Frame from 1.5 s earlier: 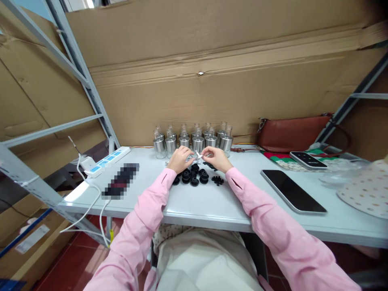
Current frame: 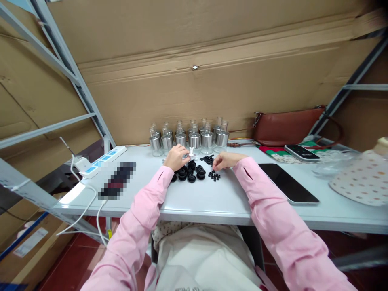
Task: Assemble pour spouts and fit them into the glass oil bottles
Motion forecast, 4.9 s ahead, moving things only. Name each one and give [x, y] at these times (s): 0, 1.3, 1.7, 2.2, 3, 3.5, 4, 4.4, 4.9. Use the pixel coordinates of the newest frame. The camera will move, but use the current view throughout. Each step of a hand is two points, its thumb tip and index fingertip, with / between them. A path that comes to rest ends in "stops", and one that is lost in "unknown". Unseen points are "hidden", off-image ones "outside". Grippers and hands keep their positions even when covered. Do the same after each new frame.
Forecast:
silver metal pour spout: [191, 152] [198, 155] [198, 154] [200, 153] [204, 151] [206, 150] [206, 149] [206, 151] [204, 144]
round black stopper: hidden hidden hidden hidden [189, 162] [196, 151] stops
small black plug: [213, 171] [202, 150] [202, 149] hidden hidden hidden hidden hidden hidden
left hand: [188, 156]/[189, 156] [194, 159]/[193, 158] [194, 158]/[194, 157] [191, 158]/[193, 157] [194, 160]/[192, 160] [194, 155]/[196, 152] stops
right hand: [215, 171]/[214, 172] [202, 148]/[205, 150] [201, 147]/[202, 150] [203, 143]/[200, 151] [205, 139]/[203, 147] [206, 140]/[204, 146] [206, 138]/[205, 145] [207, 138]/[205, 145] [210, 134]/[206, 140]

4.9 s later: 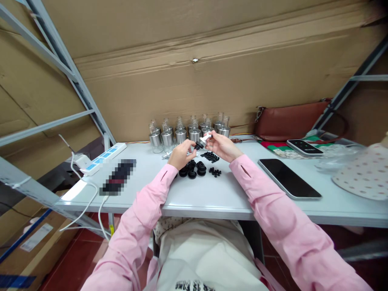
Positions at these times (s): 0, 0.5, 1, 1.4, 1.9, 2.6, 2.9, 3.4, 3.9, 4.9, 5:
silver metal pour spout: [204, 140] [205, 140] [204, 142] [203, 145] [203, 145] [201, 144] [199, 147] [197, 152] [197, 154] stops
left hand: [194, 151]/[196, 148] [195, 152]/[196, 147] [195, 154]/[197, 141] [196, 157]/[203, 146] [196, 157]/[200, 148] [194, 152]/[200, 143] [195, 150]/[197, 142] [194, 151]/[192, 148] [195, 152]/[191, 153] [194, 154]/[188, 159] [194, 154]/[188, 159]
right hand: [211, 130]/[206, 136] [210, 132]/[206, 137] [207, 133]/[204, 139] [206, 135]/[203, 141] [204, 136]/[201, 143] [203, 140]/[201, 140] [198, 149]/[198, 146] [198, 151]/[199, 146] [198, 152]/[198, 147] [196, 155]/[195, 150] [197, 155]/[196, 149]

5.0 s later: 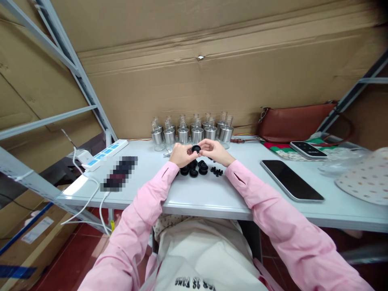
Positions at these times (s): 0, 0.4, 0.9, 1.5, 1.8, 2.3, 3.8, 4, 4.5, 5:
silver metal pour spout: [199, 155] [199, 155] [199, 155] [200, 148] [196, 150] [194, 145] [197, 150] stops
left hand: [196, 152]/[190, 157] [195, 153]/[190, 158] [195, 153]/[190, 158] [199, 151]/[198, 142] [198, 151]/[201, 143] [191, 152]/[198, 147] [194, 156]/[199, 145] [193, 156]/[200, 143] [194, 156]/[202, 141] [194, 152]/[196, 151]
right hand: [199, 154]/[198, 148] [200, 153]/[199, 149] [200, 153]/[200, 149] [202, 149]/[205, 141] [203, 150]/[201, 144] unknown

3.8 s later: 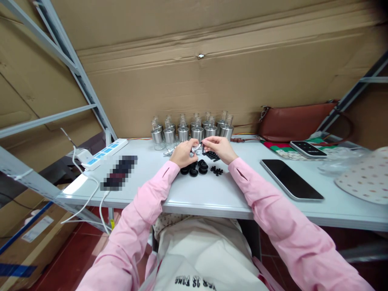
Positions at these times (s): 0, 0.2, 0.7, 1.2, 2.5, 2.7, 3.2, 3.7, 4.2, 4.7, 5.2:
left hand: [193, 155]/[199, 145] [193, 155]/[200, 142] [193, 155]/[202, 141] [194, 151]/[196, 150] [199, 141]/[199, 147] stops
right hand: [202, 142]/[203, 143] [202, 143]/[201, 142] [201, 145]/[202, 143] [196, 152]/[197, 150] [201, 142]/[200, 141] [202, 142]/[201, 142] [201, 144]/[199, 144] [196, 150]/[196, 144] [194, 152]/[198, 147] stops

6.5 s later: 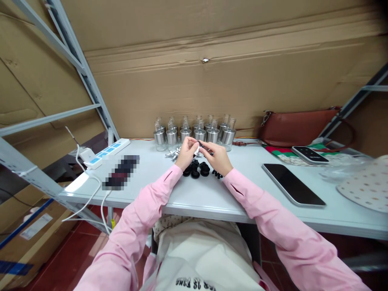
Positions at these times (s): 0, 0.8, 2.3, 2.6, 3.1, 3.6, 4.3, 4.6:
silver metal pour spout: [196, 150] [200, 149] [203, 146] [205, 144] [209, 143] [208, 145] stops
round black stopper: [195, 154] [200, 155] [207, 150] [210, 147] [215, 145] stops
left hand: [200, 143]/[195, 143] [201, 144]/[195, 142] [198, 141]/[193, 143] [201, 144]/[197, 139] [205, 146]/[204, 147] [204, 144]/[205, 150] [206, 147]/[205, 154] [206, 147]/[204, 155]
right hand: [199, 149]/[196, 142] [204, 145]/[199, 142] [203, 153]/[202, 142] [207, 152]/[206, 137] [214, 148]/[209, 142] [215, 148]/[207, 147] [215, 149]/[209, 149] [216, 149]/[210, 150]

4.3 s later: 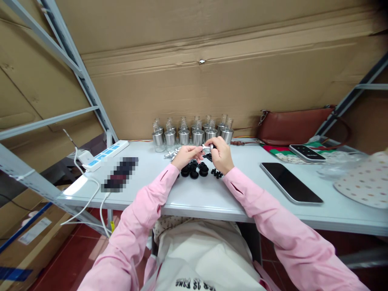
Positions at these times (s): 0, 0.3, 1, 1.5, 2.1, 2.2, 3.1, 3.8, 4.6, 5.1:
left hand: [204, 147]/[203, 155] [204, 147]/[202, 156] [202, 144]/[198, 155] [202, 146]/[197, 156] [201, 145]/[196, 156] [201, 145]/[196, 156] [201, 145]/[196, 157] [201, 145]/[195, 158] [199, 146]/[196, 150] [200, 149]/[201, 151]
right hand: [213, 149]/[207, 149] [214, 149]/[208, 151] [202, 152]/[201, 140] [198, 152]/[203, 139] [199, 151]/[207, 137] [199, 152]/[207, 138] [200, 152]/[206, 140] [200, 152]/[208, 142] [199, 154]/[210, 143] [199, 156]/[208, 146]

